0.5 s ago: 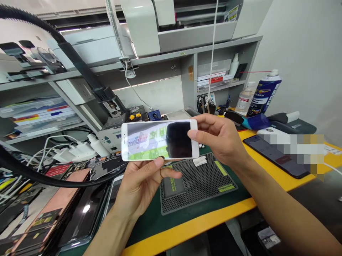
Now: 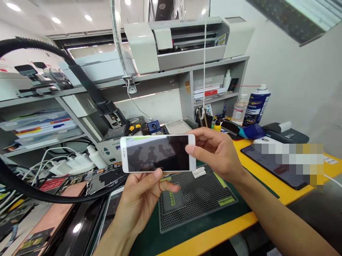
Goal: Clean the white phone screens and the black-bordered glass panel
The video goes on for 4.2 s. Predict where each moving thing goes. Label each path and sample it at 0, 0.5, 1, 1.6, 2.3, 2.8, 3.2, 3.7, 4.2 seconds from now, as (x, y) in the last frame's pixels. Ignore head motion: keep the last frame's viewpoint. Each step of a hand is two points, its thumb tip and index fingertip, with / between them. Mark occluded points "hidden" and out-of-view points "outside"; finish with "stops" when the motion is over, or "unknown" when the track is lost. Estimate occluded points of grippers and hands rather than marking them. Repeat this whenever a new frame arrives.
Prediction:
white smartphone: (158, 154) (158, 153) (158, 155) (150, 151) (155, 153) (158, 154) (162, 156) (163, 157) (163, 160)
left hand: (164, 168)/(165, 149) (166, 167)/(170, 158) (163, 166)/(170, 168) (143, 156)/(145, 149) (147, 157)/(151, 148) (150, 158)/(153, 150) (154, 160)/(158, 153) (156, 159)/(160, 152) (158, 160)/(159, 154)
right hand: (186, 148)/(185, 142) (187, 149)/(185, 144) (186, 147)/(182, 140) (169, 157)/(168, 149) (173, 156)/(167, 147) (173, 153)/(171, 149) (173, 150)/(173, 147) (173, 150)/(175, 151) (170, 150)/(172, 151)

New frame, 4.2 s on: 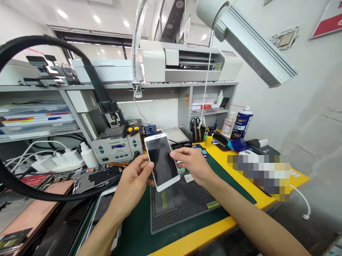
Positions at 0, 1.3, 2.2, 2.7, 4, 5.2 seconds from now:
white smartphone: (162, 161) (154, 206) (171, 209) stops
clear plastic film: hidden (177, 147) (177, 149) (159, 149) (108, 142) (114, 143)
left hand: (158, 160)/(158, 156) (145, 206)/(140, 205) (161, 205)/(157, 209) (158, 157)/(155, 162) (115, 148)/(117, 151) (119, 149)/(121, 151)
right hand: (170, 152)/(170, 155) (186, 140)/(189, 140) (184, 143)/(185, 142) (174, 149)/(174, 151) (189, 135)/(191, 135) (193, 133)/(195, 131)

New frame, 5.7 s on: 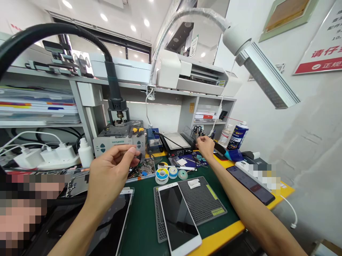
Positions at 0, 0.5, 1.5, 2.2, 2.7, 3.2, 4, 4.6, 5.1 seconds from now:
clear plastic film: (131, 142) (131, 142) (135, 143) (133, 145) (134, 145) (134, 144) (138, 143) (148, 145) (149, 145)
black-bordered glass panel: hidden hidden hidden hidden hidden hidden (178, 124) (153, 146) (154, 147)
left hand: (137, 148)/(135, 151) (139, 148)/(137, 151) (143, 149)/(139, 153) (141, 150)/(140, 155) (142, 151)/(141, 155) (142, 150)/(140, 155) (139, 147)/(140, 150) (141, 150)/(147, 149) (144, 156)/(150, 149)

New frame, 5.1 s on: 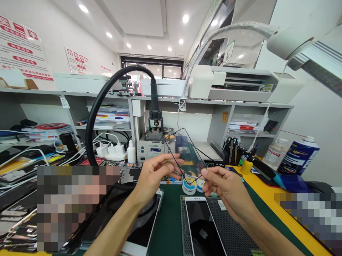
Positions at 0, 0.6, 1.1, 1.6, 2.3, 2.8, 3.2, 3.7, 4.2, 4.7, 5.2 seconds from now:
left hand: (176, 163)/(181, 157) (177, 158)/(179, 160) (173, 156)/(174, 159) (174, 157)/(174, 162) stops
right hand: (203, 169)/(202, 176) (200, 170)/(200, 178) (198, 177)/(199, 174) (199, 177)/(199, 177) (199, 178)/(198, 176) (200, 178)/(198, 177) (200, 178)/(198, 177) (201, 177)/(197, 178) (199, 180)/(198, 179) stops

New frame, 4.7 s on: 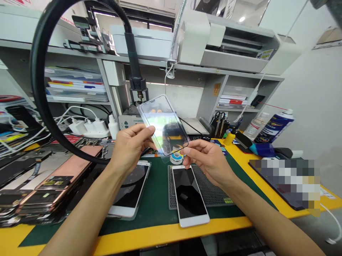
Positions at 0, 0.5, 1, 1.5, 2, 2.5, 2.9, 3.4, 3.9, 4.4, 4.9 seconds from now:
clear plastic film: (161, 127) (160, 127) (161, 126) (162, 126) (163, 126) (162, 127) (152, 122) (166, 131) (164, 128) (168, 134) (166, 135)
black-bordered glass panel: (164, 125) (164, 127) (166, 126) (166, 125) (166, 126) (167, 125) (188, 111) (172, 132) (168, 128) (174, 137) (173, 137)
left hand: (156, 128)/(155, 136) (158, 128)/(157, 136) (157, 128)/(158, 133) (156, 129)/(160, 133) (157, 129)/(160, 134) (158, 128)/(158, 135) (155, 124)/(154, 132) (164, 134)/(163, 134) (163, 132)/(162, 133) (168, 137)/(167, 139) (167, 136)/(166, 140)
right hand: (185, 150)/(184, 149) (184, 149)/(184, 149) (184, 149)/(185, 150) (184, 147)/(185, 151) (183, 147)/(183, 152) (184, 146)/(183, 145) (205, 134)/(205, 132) (186, 156)/(178, 155) (185, 166)/(174, 161) (187, 145)/(186, 151) (185, 146)/(184, 151)

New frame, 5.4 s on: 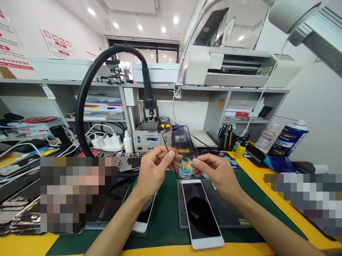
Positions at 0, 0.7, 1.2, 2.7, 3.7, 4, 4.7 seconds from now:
black-bordered glass panel: (182, 151) (182, 151) (189, 147) (171, 149) (176, 152) stops
left hand: (176, 152)/(176, 154) (176, 151)/(175, 155) (170, 147)/(171, 147) (163, 152)/(169, 148) (168, 151)/(172, 150) stops
right hand: (194, 161)/(194, 167) (195, 160)/(193, 166) (201, 152)/(197, 155) (217, 137)/(220, 138) stops

